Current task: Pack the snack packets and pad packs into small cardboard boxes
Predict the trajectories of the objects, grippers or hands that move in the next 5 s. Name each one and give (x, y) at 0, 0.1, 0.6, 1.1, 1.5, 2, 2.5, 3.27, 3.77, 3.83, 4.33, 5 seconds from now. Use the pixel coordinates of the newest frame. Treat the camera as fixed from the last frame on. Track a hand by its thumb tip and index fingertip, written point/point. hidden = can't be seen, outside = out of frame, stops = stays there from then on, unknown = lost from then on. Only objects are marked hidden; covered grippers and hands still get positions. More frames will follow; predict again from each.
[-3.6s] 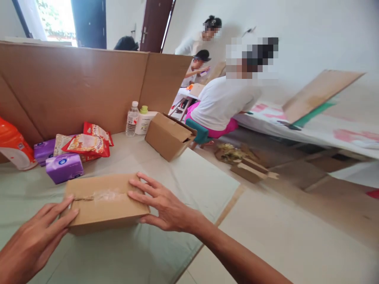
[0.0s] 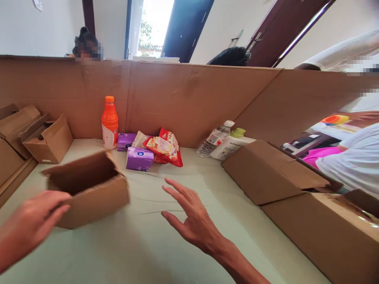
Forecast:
plain small cardboard box: hidden (123, 203) (141, 197) (148, 198) (147, 198) (138, 198) (137, 196) (140, 196) (142, 196) (142, 197) (143, 198) (138, 200)
purple pad pack: (140, 159) (140, 159) (140, 159) (139, 158) (184, 118) (136, 200) (132, 203) (134, 200) (143, 195) (143, 195) (143, 195) hidden
right hand: (167, 209)/(163, 190) (170, 221)/(171, 187) (182, 217)/(173, 206) (137, 161)/(131, 148) (185, 126)/(178, 97) (144, 205)/(132, 191) (138, 213)/(128, 194) (138, 204)/(130, 185) (184, 220)/(181, 188) (182, 216)/(179, 188) (179, 209)/(179, 180) (168, 201)/(159, 190)

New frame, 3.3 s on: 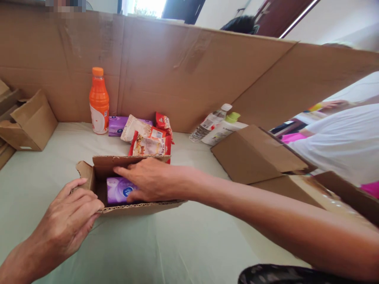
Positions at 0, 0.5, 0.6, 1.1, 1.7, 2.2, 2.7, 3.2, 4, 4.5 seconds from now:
plain small cardboard box: (130, 187) (132, 187) (133, 188) (136, 189) (130, 191) (130, 185) (207, 197) (245, 151) stops
small cardboard box with tape remnants: (30, 122) (30, 122) (30, 122) (30, 122) (30, 122) (30, 122) (30, 122) (30, 122) (30, 122) (16, 125)
purple pad pack: (123, 190) (134, 188) (134, 188) (134, 188) hidden hidden hidden hidden hidden hidden
left hand: (90, 208)/(103, 211) (94, 216)/(92, 196) (92, 213)/(86, 190) (98, 205)/(90, 179) (99, 195)/(103, 176) (87, 206)/(103, 189) unknown
right hand: (128, 195)/(119, 174) (175, 209)/(174, 178) (173, 205)/(172, 178) (170, 199)/(173, 170) (159, 191)/(150, 179) (159, 206)/(149, 179) (228, 229)/(223, 197) (244, 164)/(257, 154) (239, 177)/(258, 157) (146, 207)/(139, 202)

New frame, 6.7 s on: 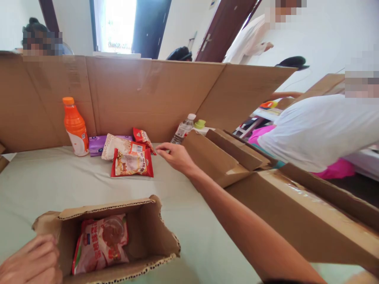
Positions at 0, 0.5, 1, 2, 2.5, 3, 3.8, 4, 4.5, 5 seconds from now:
small cardboard box with tape remnants: hidden hidden (106, 247) (100, 240) (113, 239) (110, 240) (112, 237) (111, 238) (109, 238) (192, 231)
red snack bag: (143, 138) (154, 132) (183, 142) (104, 232) (104, 238) (104, 246) hidden hidden hidden hidden
right hand: (158, 151)/(155, 152) (160, 131)/(158, 133) (178, 152)/(172, 153) (120, 242)/(128, 248) unknown

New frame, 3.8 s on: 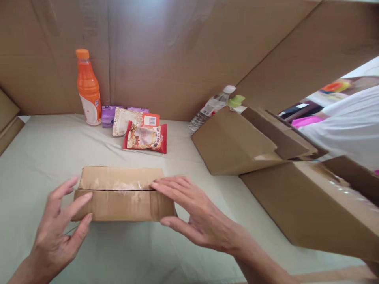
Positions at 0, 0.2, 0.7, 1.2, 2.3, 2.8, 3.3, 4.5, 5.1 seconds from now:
small cardboard box with tape remnants: (123, 195) (122, 196) (120, 196) (197, 199) (285, 202) stops
small cardboard box with tape patch: hidden hidden hidden hidden outside outside (90, 197) hidden (104, 191)
red-edged snack packet: (145, 137) (145, 137) (145, 137) (145, 137) (145, 137) (145, 137) (145, 137) (141, 137) (93, 170)
left hand: (83, 210)/(89, 196) (81, 213)/(94, 207) (73, 218)/(89, 202) (145, 197)/(167, 193) (91, 177)/(96, 162) unknown
right hand: (162, 219)/(149, 186) (161, 227)/(149, 200) (154, 217)/(144, 193) (238, 241)/(231, 211) unknown

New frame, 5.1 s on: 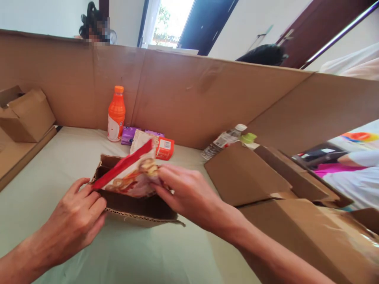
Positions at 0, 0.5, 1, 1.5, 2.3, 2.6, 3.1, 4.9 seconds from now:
small cardboard box with tape patch: (135, 193) (137, 193) (137, 192) (140, 192) (127, 189) (147, 188) (225, 174) (223, 163)
small cardboard box with notched flaps: (27, 116) (27, 116) (27, 116) (27, 116) (27, 116) hidden hidden (63, 137)
red-edged snack packet: (130, 174) (119, 194) (135, 188) (135, 188) hidden hidden hidden hidden
left hand: (103, 206)/(103, 213) (102, 209)/(106, 217) (91, 207)/(97, 193) (102, 196)/(106, 178) (87, 201)/(103, 189) (107, 192)/(123, 183) (197, 155)/(203, 149) (52, 140)/(55, 139)
right hand: (156, 181)/(161, 192) (129, 198)/(129, 201) (189, 211)/(181, 187) (174, 197)/(181, 167) (157, 210)/(147, 191) (173, 214)/(167, 194) (224, 196)/(236, 184) (148, 214)/(144, 202)

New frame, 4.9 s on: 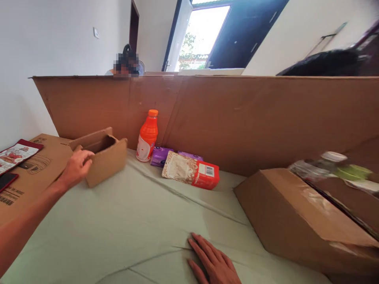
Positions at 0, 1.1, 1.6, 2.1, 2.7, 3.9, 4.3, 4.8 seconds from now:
small cardboard box with notched flaps: (102, 156) (186, 228) (190, 233) (194, 239) stops
beige and orange snack pouch: (189, 170) (187, 164) (218, 180) outside outside outside outside outside
left hand: (92, 158)/(94, 157) (133, 236)/(159, 240) unknown
right hand: (192, 259)/(184, 240) (197, 163)/(194, 154) (216, 178)/(219, 180) outside outside outside outside outside

